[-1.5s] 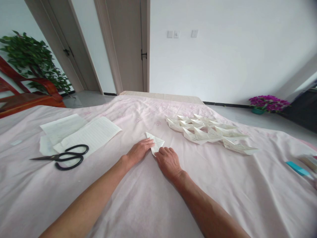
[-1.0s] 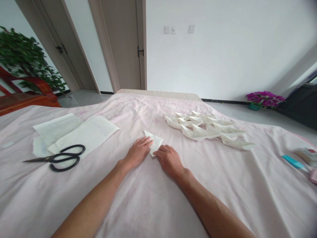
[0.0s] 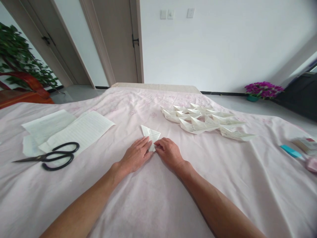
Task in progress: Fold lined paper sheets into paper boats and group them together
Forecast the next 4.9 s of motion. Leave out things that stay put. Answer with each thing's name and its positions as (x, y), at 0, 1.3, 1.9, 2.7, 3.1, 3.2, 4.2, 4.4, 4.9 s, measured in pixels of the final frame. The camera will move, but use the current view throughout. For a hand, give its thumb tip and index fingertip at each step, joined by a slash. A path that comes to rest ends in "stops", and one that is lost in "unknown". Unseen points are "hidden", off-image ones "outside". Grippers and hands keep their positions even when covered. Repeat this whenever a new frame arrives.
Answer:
left hand: (152, 152)/(153, 143) (146, 150)/(149, 146) (142, 145)/(143, 145) (141, 145)/(141, 144) (140, 144)/(141, 143) (140, 145)/(141, 143) (141, 145)/(142, 144) (140, 145)/(142, 144) (142, 148)/(143, 147)
right hand: (158, 148)/(155, 146) (157, 151)/(149, 149) (150, 149)/(147, 148) (149, 149)/(146, 147) (150, 149)/(145, 148) (150, 150)/(145, 148) (149, 143)/(150, 146) stops

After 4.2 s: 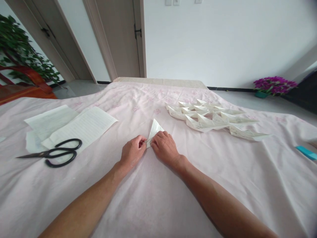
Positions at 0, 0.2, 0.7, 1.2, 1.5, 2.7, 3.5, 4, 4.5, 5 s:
folded lined paper triangle: (156, 131) (156, 131) (156, 131) (157, 131) (156, 131) (157, 132) (158, 129) (159, 129) (159, 128) (162, 129)
left hand: (145, 143)/(146, 142) (145, 143)/(146, 142) (146, 147)/(147, 145) (147, 147)/(147, 148) (148, 147)/(149, 146) (149, 146)/(151, 147) (143, 141)/(144, 139) stops
right hand: (153, 142)/(155, 145) (153, 141)/(154, 144) (154, 143)/(156, 143) (157, 145)/(157, 145) (153, 147)/(156, 150) (153, 149)/(155, 157) (148, 139)/(149, 141) stops

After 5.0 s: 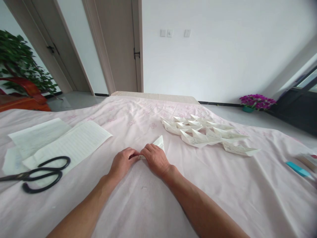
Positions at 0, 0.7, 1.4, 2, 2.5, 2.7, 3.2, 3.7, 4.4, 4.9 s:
right hand: (143, 155)/(142, 156) (162, 143)/(160, 138) (162, 145)/(161, 139) (143, 153)/(144, 156) (143, 154)/(142, 156) (143, 155)/(141, 156) stops

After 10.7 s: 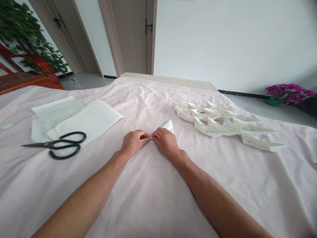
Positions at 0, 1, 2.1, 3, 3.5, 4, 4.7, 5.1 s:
folded lined paper triangle: (166, 128) (166, 129) (165, 130) (154, 139) (151, 139) (155, 138) (154, 133) (143, 137)
left hand: (150, 139)/(148, 139) (146, 141)/(148, 141) (147, 141)/(149, 142) (146, 130)/(147, 134) (143, 137)/(142, 134) (157, 147)/(154, 134) (145, 138)/(152, 136) (141, 137)/(142, 129)
right hand: (154, 137)/(152, 139) (153, 139)/(153, 141) (156, 143)/(155, 144) (159, 128)/(163, 126) (164, 135)/(159, 129) (160, 136)/(157, 136) (165, 136)/(161, 125) (160, 138)/(156, 128)

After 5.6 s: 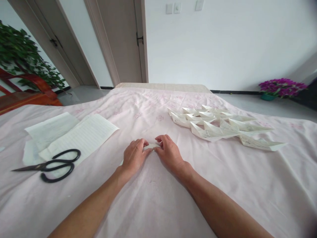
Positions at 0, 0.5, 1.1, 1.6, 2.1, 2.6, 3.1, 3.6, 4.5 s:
folded lined paper triangle: (144, 147) (142, 149) (142, 150) (142, 150) (142, 150) (141, 150) (141, 150) (141, 150) (137, 151)
left hand: (150, 149)/(147, 146) (151, 148)/(150, 148) (151, 148)/(152, 147) (151, 148)/(153, 146) (151, 148)/(153, 146) (150, 149)/(154, 147) (151, 150)/(155, 148) (152, 148)/(155, 148) (152, 150)/(152, 152)
right hand: (158, 147)/(156, 141) (160, 146)/(157, 148) (160, 145)/(157, 147) (160, 145)/(157, 148) (158, 146)/(157, 148) (158, 148)/(158, 148) (158, 147)/(155, 148) (159, 147)/(155, 148) (157, 150)/(156, 152)

